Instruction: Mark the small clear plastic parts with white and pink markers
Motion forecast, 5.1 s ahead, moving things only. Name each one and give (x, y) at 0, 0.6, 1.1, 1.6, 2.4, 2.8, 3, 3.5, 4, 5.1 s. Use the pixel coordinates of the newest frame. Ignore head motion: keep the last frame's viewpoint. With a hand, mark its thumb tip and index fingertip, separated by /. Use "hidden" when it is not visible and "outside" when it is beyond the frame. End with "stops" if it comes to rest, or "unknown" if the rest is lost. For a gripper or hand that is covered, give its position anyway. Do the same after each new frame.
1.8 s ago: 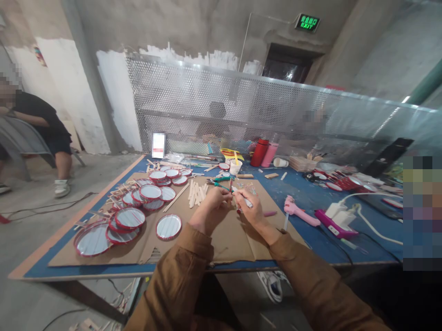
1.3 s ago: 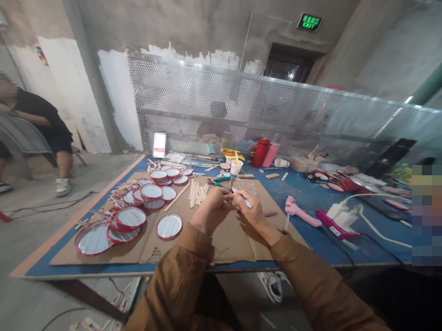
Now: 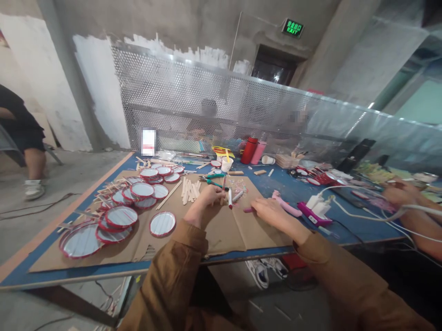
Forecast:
pink marker: (251, 211) (241, 200) (239, 191) (237, 191) (238, 189) (242, 188) stops
right hand: (257, 207)/(254, 210) (239, 196)/(232, 191) (232, 185)/(228, 186) (229, 186)/(228, 185) (230, 185)/(228, 183) (233, 182)/(231, 184) (232, 183)/(230, 184) (233, 183)/(229, 187) (233, 183)/(230, 188) (234, 183)/(233, 186)

